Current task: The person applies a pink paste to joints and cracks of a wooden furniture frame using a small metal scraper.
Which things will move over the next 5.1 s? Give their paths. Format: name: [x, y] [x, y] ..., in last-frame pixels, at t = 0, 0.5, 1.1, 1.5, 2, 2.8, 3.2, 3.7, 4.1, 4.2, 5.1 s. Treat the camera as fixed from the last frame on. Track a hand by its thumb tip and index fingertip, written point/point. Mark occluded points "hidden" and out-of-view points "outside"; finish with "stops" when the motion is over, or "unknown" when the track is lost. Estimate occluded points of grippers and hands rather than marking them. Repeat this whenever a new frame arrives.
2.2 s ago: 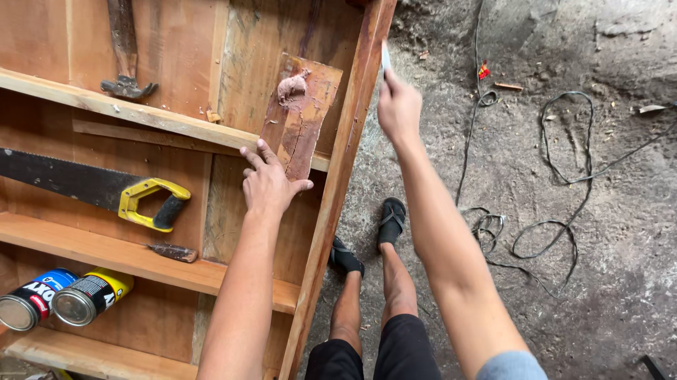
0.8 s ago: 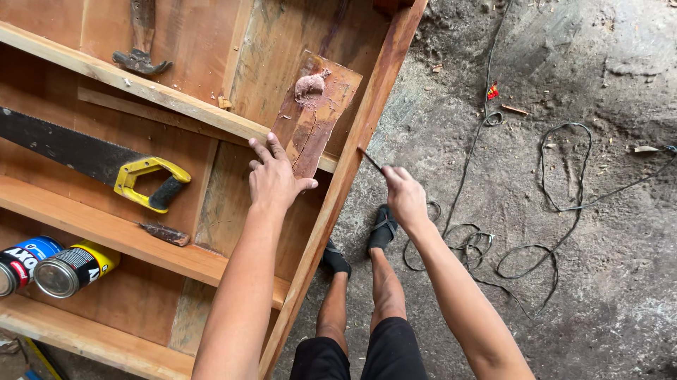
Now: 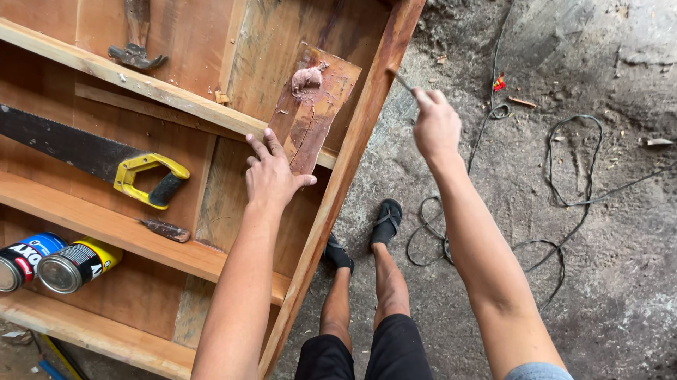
small metal scraper: [406, 85] [397, 116] [344, 97] [343, 124] [374, 173] [372, 184] [367, 182] [355, 201] [369, 240] [336, 263] [338, 263]
small wooden board with pink paste: [312, 110] [311, 109] [316, 110] [320, 111] [320, 116] [337, 151] [337, 154] [335, 153] [333, 153] [337, 150] [332, 147]
left hand: [314, 182]/[262, 129] [314, 182]/[262, 129] [317, 180]/[269, 127] [319, 180]/[271, 126] [325, 182]/[279, 133] [341, 217]/[302, 163] [339, 220]/[303, 165] [339, 218]/[300, 164] stops
right hand: [428, 101]/[415, 88] [410, 144]/[401, 130] [366, 119]/[355, 102] [368, 136]/[356, 126] [382, 192]/[382, 179] [377, 203]/[371, 194] [371, 203]/[367, 193] [354, 227]/[356, 206] [366, 243]/[366, 229] [357, 254]/[350, 248] [355, 261]/[350, 255]

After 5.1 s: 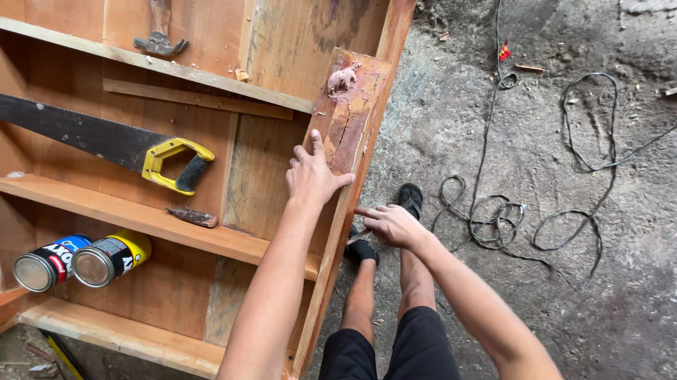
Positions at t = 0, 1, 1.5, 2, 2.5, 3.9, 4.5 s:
small metal scraper: [360, 234] [377, 148] [371, 193] [386, 171] [365, 189] [375, 146] [404, 129]
right hand: [376, 231]/[370, 226] [379, 165]/[375, 151] [374, 213]/[378, 192] [391, 196]/[389, 181] [373, 207]/[368, 199] [380, 162]/[375, 158] [416, 141]/[413, 137]

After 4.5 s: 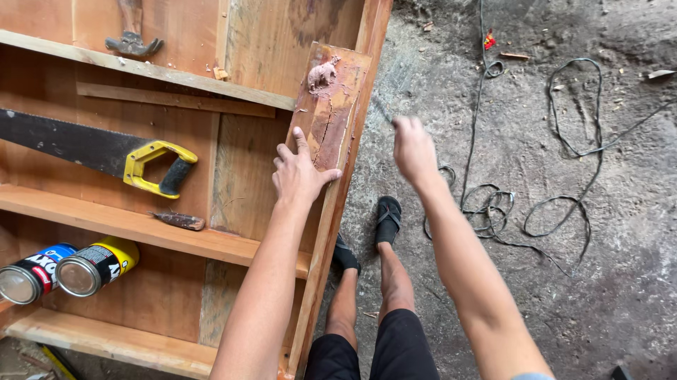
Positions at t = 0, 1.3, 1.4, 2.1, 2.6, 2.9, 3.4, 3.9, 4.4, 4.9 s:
small metal scraper: [387, 116] [365, 168] [378, 131] [363, 190] [351, 197] [360, 198] [352, 222] [357, 210] [342, 225] [340, 233]
right hand: [400, 127]/[397, 124] [393, 163]/[376, 158] [403, 143]/[385, 135] [376, 209]/[370, 195] [361, 222]/[357, 200] [366, 223]/[361, 210] [357, 246]/[353, 224] [362, 234]/[358, 221] [341, 245]/[339, 238] [342, 258]/[339, 235]

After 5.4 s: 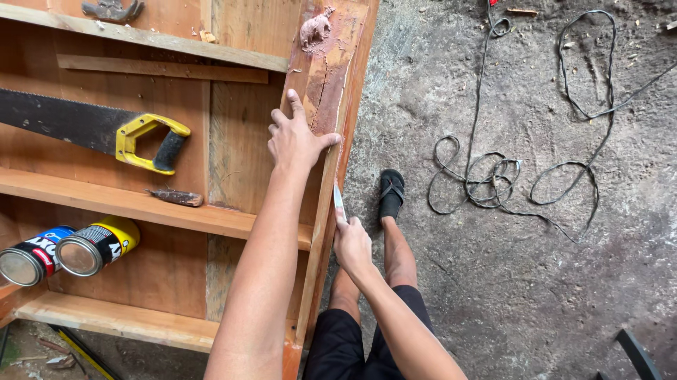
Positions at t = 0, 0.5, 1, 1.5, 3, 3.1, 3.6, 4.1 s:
small metal scraper: [340, 205] [349, 202] [358, 102] [338, 220] hidden [380, 48] [356, 162] [373, 103]
right hand: [339, 227]/[337, 208] [353, 224]/[347, 207] [363, 126]/[358, 112] [340, 242]/[340, 224] [398, 94]/[393, 84] [397, 65]/[392, 55] [381, 174]/[371, 167] [394, 124]/[386, 111]

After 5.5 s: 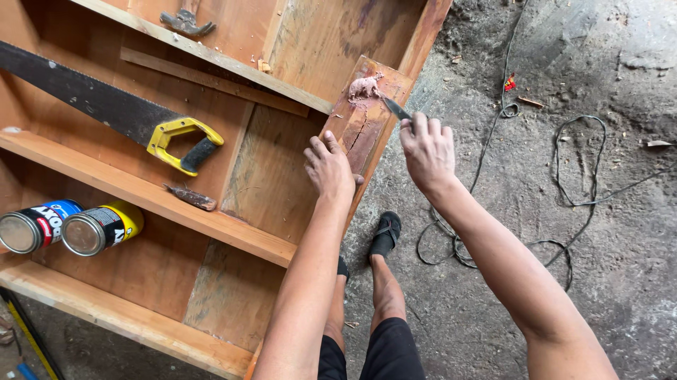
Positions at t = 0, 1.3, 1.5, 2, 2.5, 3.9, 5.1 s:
small metal scraper: [396, 109] [400, 152] [391, 174] [381, 199] [380, 204] [398, 109] [417, 117]
right hand: [413, 132]/[409, 117] [415, 166]/[410, 157] [408, 179]/[402, 173] [398, 207]/[389, 198] [394, 217]/[387, 207] [416, 128]/[407, 117] [423, 127]/[421, 119]

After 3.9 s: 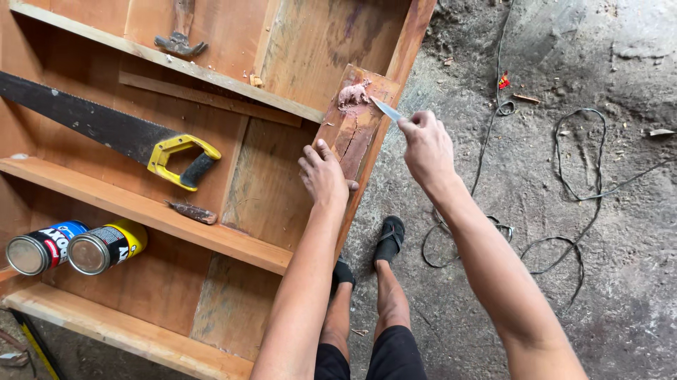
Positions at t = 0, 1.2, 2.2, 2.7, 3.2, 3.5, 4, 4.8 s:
small metal scraper: [389, 112] [411, 120] [420, 87] [385, 165] [354, 235] [380, 200] [359, 262] [427, 60]
small wooden board with pink paste: [355, 125] [351, 126] [352, 129] [352, 130] [354, 139] [357, 138] [350, 142] [355, 134]
left hand: [355, 186]/[316, 139] [354, 187]/[314, 141] [354, 191]/[317, 144] [349, 192]/[316, 144] [351, 199]/[316, 153] stops
right hand: [408, 130]/[399, 120] [418, 129]/[415, 122] [435, 108]/[426, 100] [415, 147]/[411, 139] [358, 260]/[355, 245] [383, 226]/[386, 213] [360, 286]/[361, 272] [432, 79]/[434, 66]

